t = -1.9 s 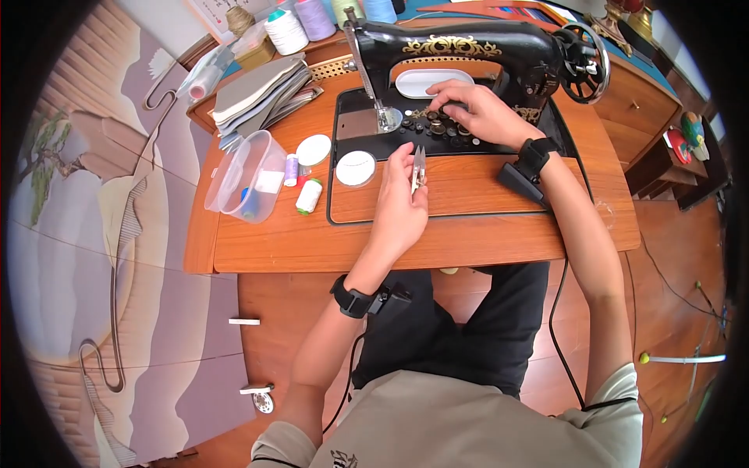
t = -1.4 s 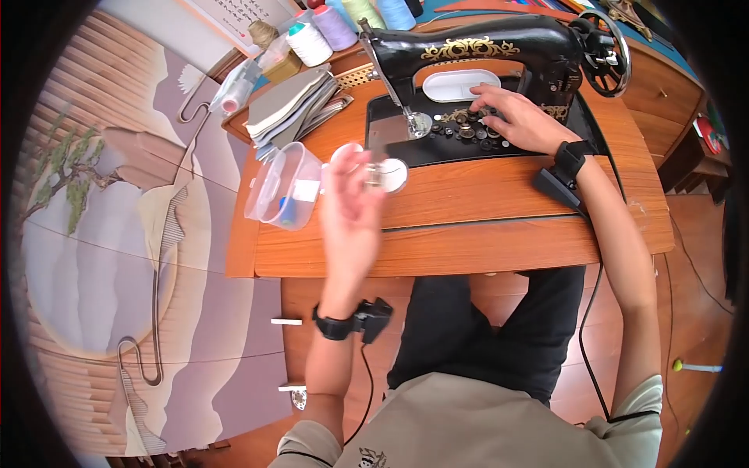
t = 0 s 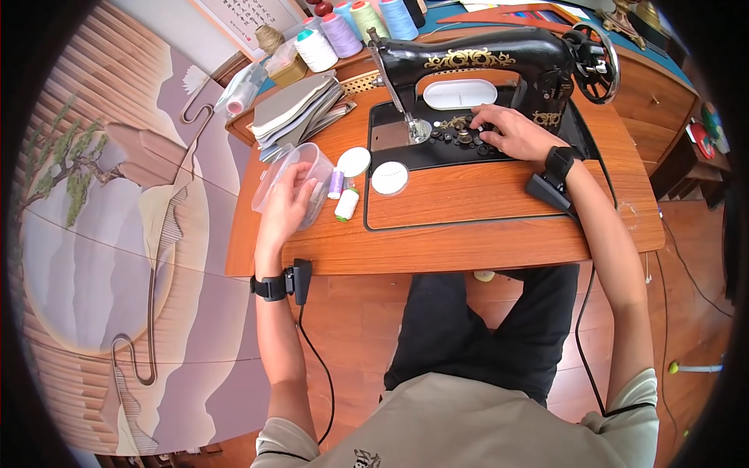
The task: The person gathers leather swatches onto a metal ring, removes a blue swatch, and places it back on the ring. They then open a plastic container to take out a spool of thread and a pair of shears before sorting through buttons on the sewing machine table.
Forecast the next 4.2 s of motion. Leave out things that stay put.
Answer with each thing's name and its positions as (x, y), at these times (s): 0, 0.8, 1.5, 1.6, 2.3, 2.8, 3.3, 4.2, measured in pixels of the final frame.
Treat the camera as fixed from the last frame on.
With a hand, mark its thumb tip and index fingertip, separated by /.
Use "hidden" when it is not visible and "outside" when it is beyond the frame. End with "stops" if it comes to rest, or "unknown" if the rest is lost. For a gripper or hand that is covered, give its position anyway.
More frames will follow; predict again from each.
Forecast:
round white needle case: (390, 178) (393, 175) (392, 165) (350, 140) (300, 160) (294, 169) hidden hidden
round white lid: (353, 161) (353, 161) (353, 161) (353, 161) (353, 161) (353, 161) (360, 162) (364, 148)
left hand: (316, 181)/(311, 167) (401, 186)/(391, 156) (403, 178)/(394, 136) (360, 153)/(346, 114) (307, 163)/(295, 138) (306, 162)/(297, 145) (375, 172)/(365, 145) (379, 159)/(366, 125)

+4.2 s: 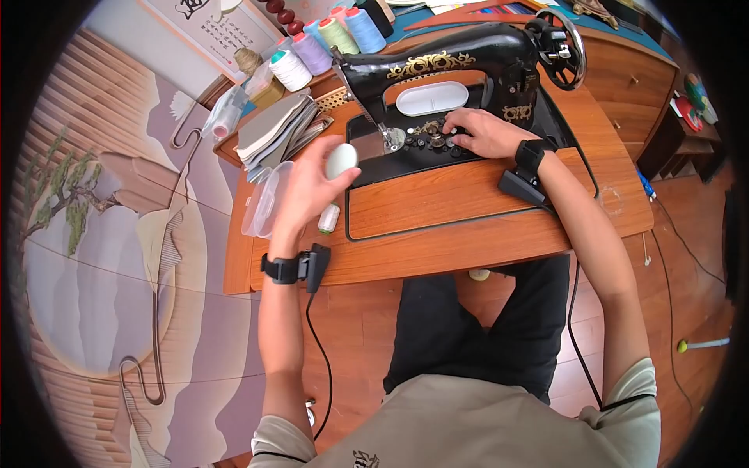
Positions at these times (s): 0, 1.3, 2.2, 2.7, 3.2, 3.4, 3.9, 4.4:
round white lid: (341, 161) (298, 193) stops
white thread spool with green ends: (329, 218) (329, 218) (333, 215) (366, 209) (371, 212) (330, 197) (256, 201) (288, 219)
left hand: (353, 172)/(338, 140) (288, 180)/(277, 165) (335, 220)/(336, 203) (377, 219)/(367, 190) (372, 222)/(366, 200) (331, 208)/(323, 189) (256, 207)/(247, 198) (269, 208)/(265, 204)

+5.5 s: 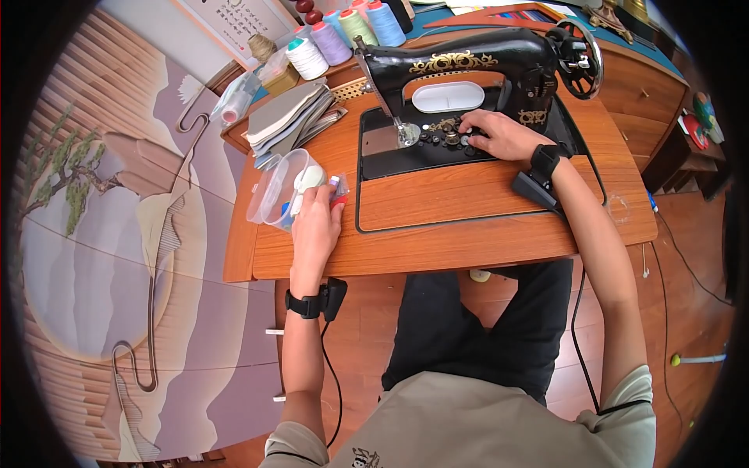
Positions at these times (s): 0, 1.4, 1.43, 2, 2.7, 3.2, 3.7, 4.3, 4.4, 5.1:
small purple thread spool: (332, 186) (295, 180) (295, 179) (301, 181) stops
left hand: (338, 202)/(329, 188) (282, 180)/(278, 173) (284, 181)/(280, 174) (339, 196)/(332, 192) (352, 205)/(342, 201) (351, 204)/(341, 198) (349, 203)/(339, 196) stops

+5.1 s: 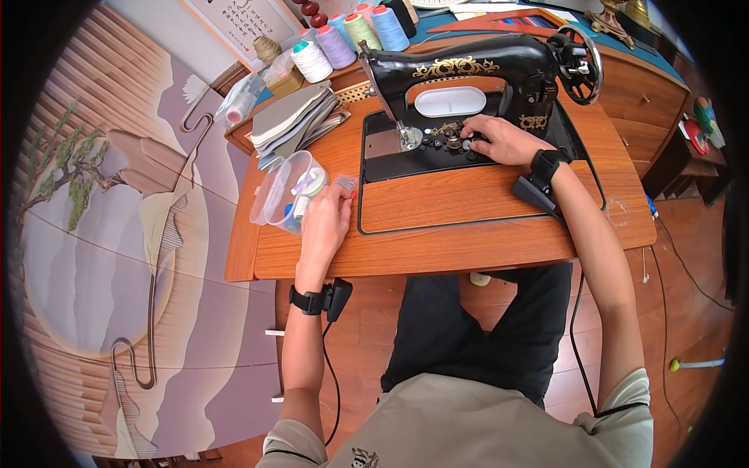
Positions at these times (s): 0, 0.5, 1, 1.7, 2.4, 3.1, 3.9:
small red plastic piece: (350, 195) (342, 196) (281, 187) (294, 196) stops
white oval tray: (451, 102) (451, 102) (451, 102) (451, 102) (451, 102) (451, 102) (446, 123)
left hand: (348, 201)/(344, 197) (332, 197)/(332, 191) (271, 186)/(270, 183) (413, 184)/(407, 169) (468, 167)/(448, 125) (462, 163)/(442, 134) (462, 172)/(457, 148)
right hand: (472, 144)/(466, 135) (472, 144)/(466, 135) (473, 144)/(466, 136) (470, 138)/(465, 127) (464, 148)/(455, 127) (449, 122)/(447, 117) (480, 128)/(463, 120)

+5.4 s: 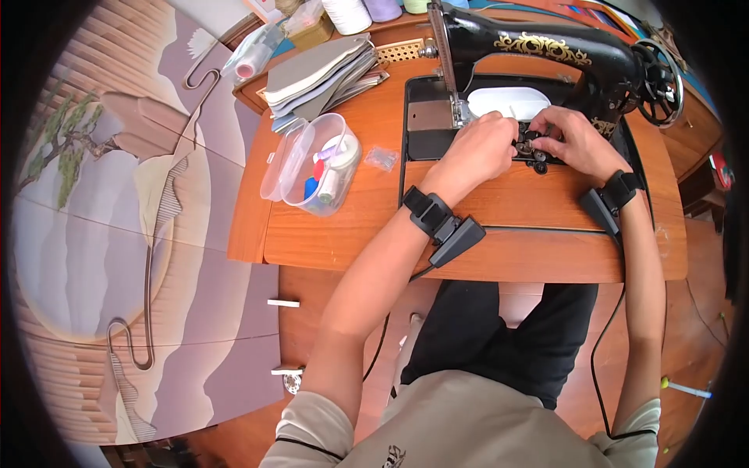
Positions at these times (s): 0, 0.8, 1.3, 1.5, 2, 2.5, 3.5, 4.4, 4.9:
dark round button: hidden hidden (521, 112) (517, 104) (506, 109) stops
small black button: hidden hidden hidden (538, 93) (522, 108) stops
left hand: (513, 151)/(509, 140) (530, 133)/(527, 132) (518, 106)/(523, 103) (516, 106)/(516, 95) (505, 109)/(495, 85) (520, 117)/(528, 114) (520, 129)/(528, 129) (526, 136)/(528, 133) (528, 137)/(529, 132)
right hand: (540, 143)/(541, 130) (539, 128)/(540, 126) (540, 111)/(538, 110) (543, 103)/(536, 94) (543, 104)/(537, 97) (553, 123)/(552, 119) (549, 127)/(545, 119) stops

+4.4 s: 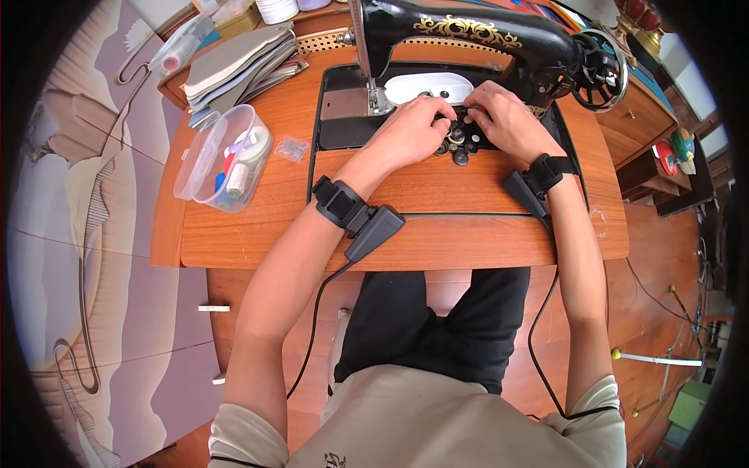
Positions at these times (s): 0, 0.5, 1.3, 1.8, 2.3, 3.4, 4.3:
left hand: (446, 121)/(448, 118) (447, 122)/(450, 118) (447, 121)/(448, 116) (442, 118)/(446, 114) (432, 110)/(440, 108) (444, 131)/(443, 115) (445, 120)/(441, 113)
right hand: (473, 112)/(470, 105) (474, 113)/(467, 107) (472, 115)/(467, 110) (475, 114)/(463, 108) (473, 116)/(457, 106) (464, 129)/(458, 114) (463, 125)/(463, 118)

